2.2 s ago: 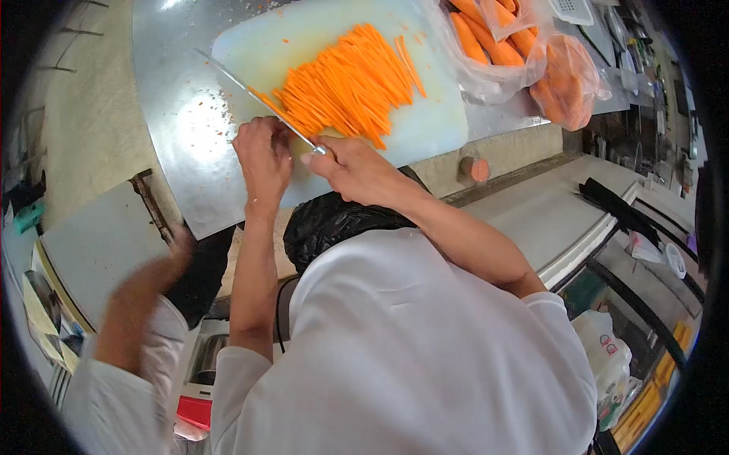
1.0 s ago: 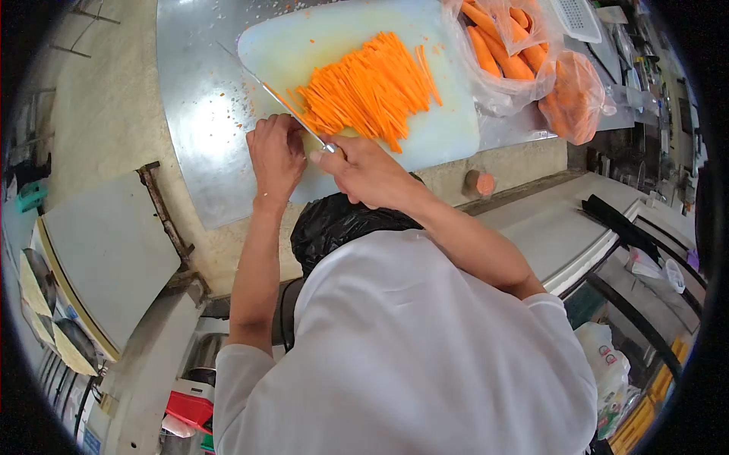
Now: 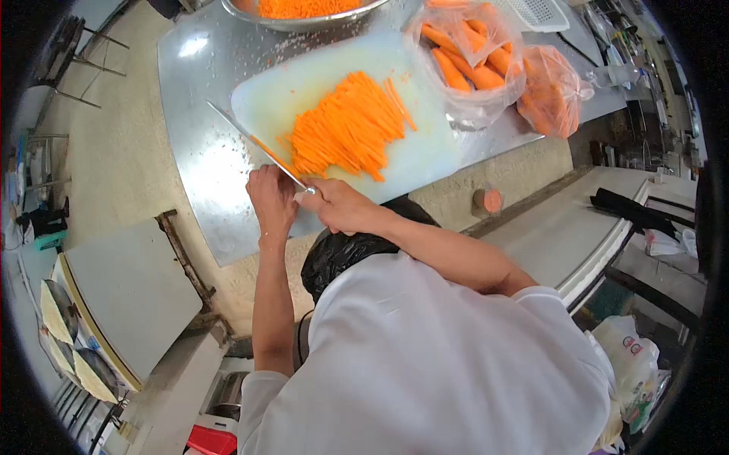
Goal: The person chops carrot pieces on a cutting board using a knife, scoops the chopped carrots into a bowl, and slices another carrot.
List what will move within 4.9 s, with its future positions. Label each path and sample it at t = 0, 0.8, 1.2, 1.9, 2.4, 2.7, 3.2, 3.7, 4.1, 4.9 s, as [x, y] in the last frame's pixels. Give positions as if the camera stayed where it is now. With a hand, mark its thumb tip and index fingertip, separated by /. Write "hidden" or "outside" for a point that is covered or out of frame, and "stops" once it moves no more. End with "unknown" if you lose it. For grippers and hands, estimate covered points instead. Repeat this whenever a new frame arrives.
cleaver with wooden handle: [270, 155] [350, 155] [376, 187] [383, 97] [367, 140] [365, 145] [411, 133] [418, 109] [421, 105] [400, 100]
pile of carrot strips: [350, 125] [368, 109] [376, 117] [365, 128] [348, 127] [346, 126] [341, 124] [345, 116] [328, 131] [338, 120]
left hand: [287, 181]/[286, 175] [360, 134]/[351, 131] [325, 100]/[317, 92] [337, 127]/[287, 143] [360, 123]/[315, 88] [346, 121]/[308, 82] [364, 146]/[340, 106] [365, 153]/[338, 113] [320, 92]/[309, 84] [338, 144]/[321, 109]
right hand: [298, 194]/[306, 203] [382, 197]/[387, 185] [428, 216]/[430, 203] [421, 145]/[414, 131] [347, 204]/[353, 178] [322, 210]/[320, 200] [421, 188]/[417, 192] [445, 160]/[430, 158] [454, 153]/[443, 153] [437, 146]/[426, 137]

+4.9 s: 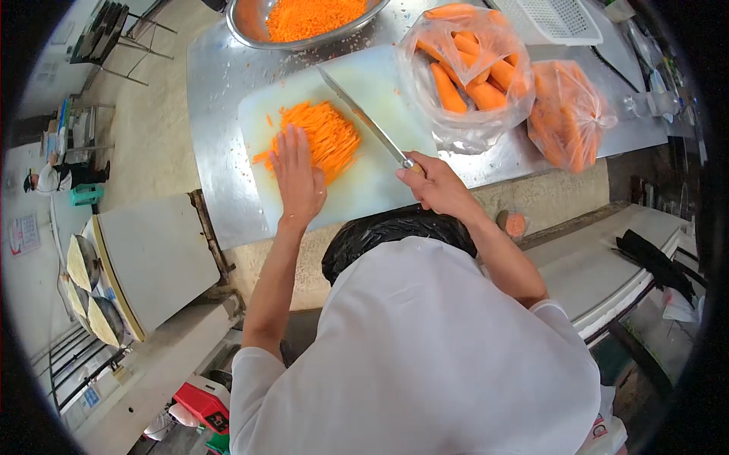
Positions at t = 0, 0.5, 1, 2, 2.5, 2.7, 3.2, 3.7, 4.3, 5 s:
cleaver with wooden handle: [370, 123] [370, 123] [370, 122] [377, 127] [366, 115] [355, 111] [350, 113] [354, 135] [355, 126] [355, 124]
pile of carrot strips: [313, 140] [316, 146] [317, 145] [299, 147] [307, 140] [306, 140] [293, 145] [307, 141] stops
left hand: [316, 160]/[299, 129] [302, 130]/[295, 111] [314, 116]/[301, 93] [376, 164]/[355, 115] [333, 172]/[300, 135] [331, 166]/[297, 136] [331, 170]/[333, 167] [338, 162]/[309, 123] [337, 130]/[336, 119] [338, 131]/[336, 119]
right hand: [398, 173]/[400, 160] [396, 173]/[401, 162] [394, 170]/[398, 161] [416, 161]/[394, 180] [401, 172]/[391, 190] [392, 169]/[383, 188] [396, 163]/[361, 176] [380, 184]/[386, 178] [377, 168]/[379, 167] [370, 170]/[379, 189]

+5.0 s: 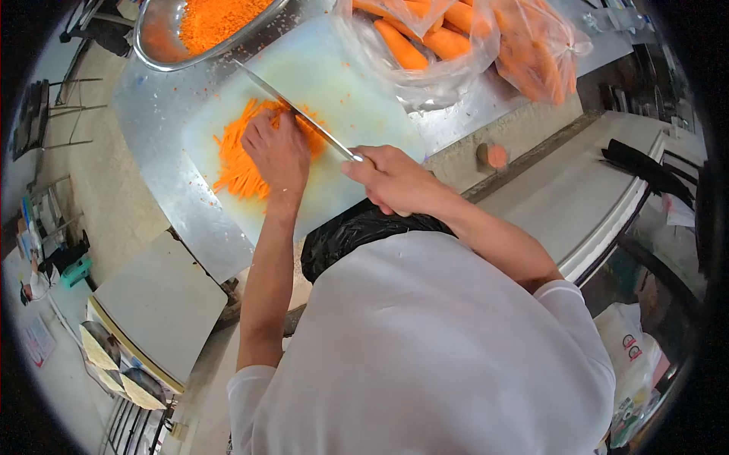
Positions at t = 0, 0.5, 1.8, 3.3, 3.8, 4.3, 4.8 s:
cleaver with wooden handle: [310, 119] [309, 122] [310, 126] [295, 121] [290, 119] [294, 126] [298, 142]
pile of carrot strips: [262, 148] [263, 149] [276, 155] [255, 153] stops
left hand: [293, 128]/[286, 117] [291, 125]/[286, 119] [258, 123]/[256, 112] [282, 130]/[279, 123] stops
right hand: [344, 167]/[359, 183] [342, 169]/[348, 184] [353, 168]/[359, 155] [327, 163]/[335, 171] [320, 164]/[332, 181] [317, 171]/[329, 190] [316, 194]/[323, 212]

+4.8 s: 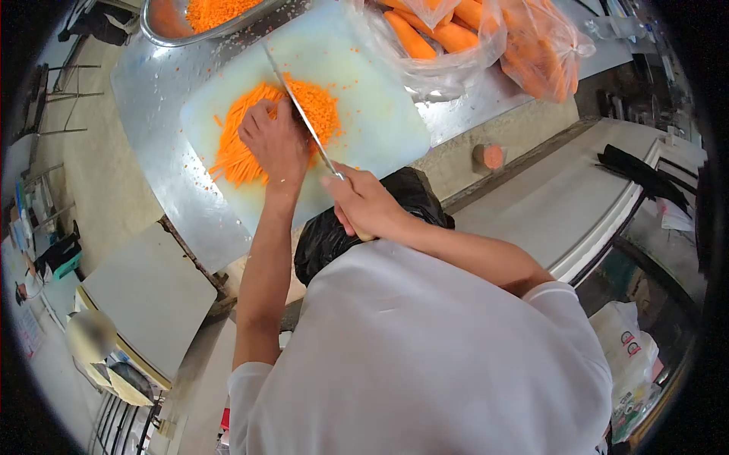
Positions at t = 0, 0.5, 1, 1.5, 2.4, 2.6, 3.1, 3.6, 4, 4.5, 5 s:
cleaver with wooden handle: [306, 121] [306, 99] [310, 114] [293, 101] [305, 105] [303, 112] [285, 98] [293, 102] [301, 114] stops
pile of carrot strips: [260, 132] [274, 143] [265, 149] [265, 139] [270, 146] [259, 147] stops
left hand: [287, 115]/[286, 105] [248, 95]/[247, 82] [268, 107]/[264, 98] [268, 108]/[266, 102] [257, 108]/[263, 103] [272, 115]/[266, 106] [278, 115]/[274, 107] [291, 129]/[288, 122] stops
right hand: [323, 175]/[328, 195] [331, 144]/[339, 170] [362, 159]/[360, 153] [327, 130]/[348, 146] [337, 145]/[342, 152] [345, 158]/[347, 168] [319, 144]/[335, 162] [319, 149]/[324, 167] [329, 171]/[336, 195] [321, 171]/[330, 197] [317, 178]/[319, 198]

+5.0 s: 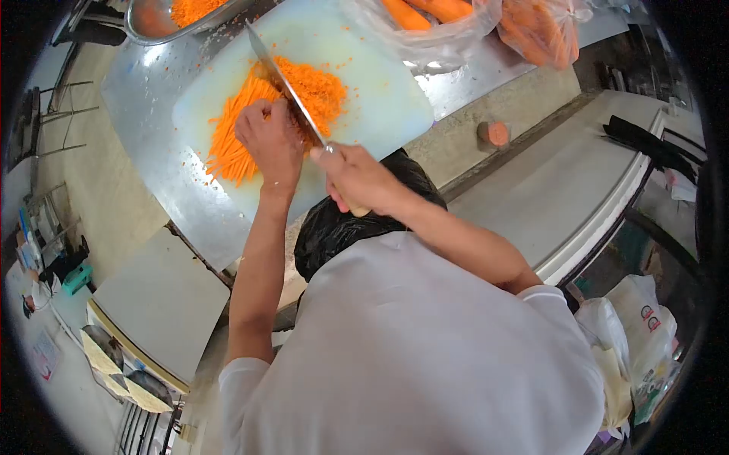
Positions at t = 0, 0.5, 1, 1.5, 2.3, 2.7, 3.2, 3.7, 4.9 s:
cleaver with wooden handle: [293, 98] [296, 108] [293, 116] [292, 102] [281, 87] [278, 90] [276, 89] [272, 91] [273, 101]
pile of carrot strips: [249, 131] [248, 132] [248, 131] [244, 134] [247, 149] [249, 147] [245, 145] [244, 144] [249, 152]
left hand: [285, 113]/[285, 103] [283, 114]/[286, 104] [280, 117]/[282, 107] [268, 111]/[263, 100] [261, 97]/[256, 88] [257, 101]/[257, 94] [262, 102]/[258, 94] [268, 108]/[264, 96] [253, 107]/[248, 97]
right hand: [317, 158]/[321, 180] [314, 164]/[322, 189] [311, 178]/[317, 207] [307, 157]/[313, 178] [316, 119]/[336, 131] [314, 120]/[340, 140] [317, 124]/[344, 140] [296, 132]/[312, 152] [322, 132]/[344, 144]

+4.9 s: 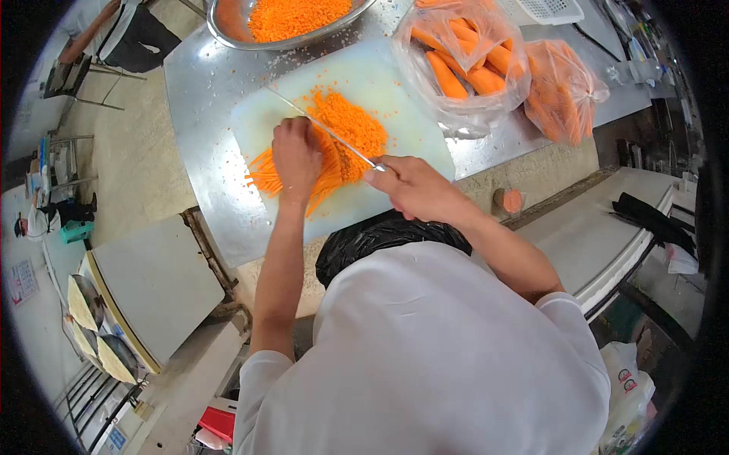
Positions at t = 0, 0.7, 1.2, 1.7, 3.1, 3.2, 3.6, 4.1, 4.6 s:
cleaver with wooden handle: [331, 134] [322, 124] [320, 128] [324, 134] [330, 148] [330, 150] [328, 150] [324, 158] [325, 158]
pile of carrot strips: [294, 169] [294, 168] [295, 171] [289, 167] [285, 161] stops
left hand: [307, 132]/[305, 122] [307, 129]/[305, 124] [305, 131]/[306, 130] [318, 145]/[316, 140] [319, 149]/[321, 140] [320, 150]/[322, 141] stops
right hand: [366, 170]/[379, 183] [344, 152]/[360, 171] [346, 162]/[366, 179] [344, 165]/[356, 182] [337, 201]/[341, 222] [340, 205]/[344, 229] [341, 208]/[341, 226] [334, 214]/[337, 235] [330, 215]/[331, 237]

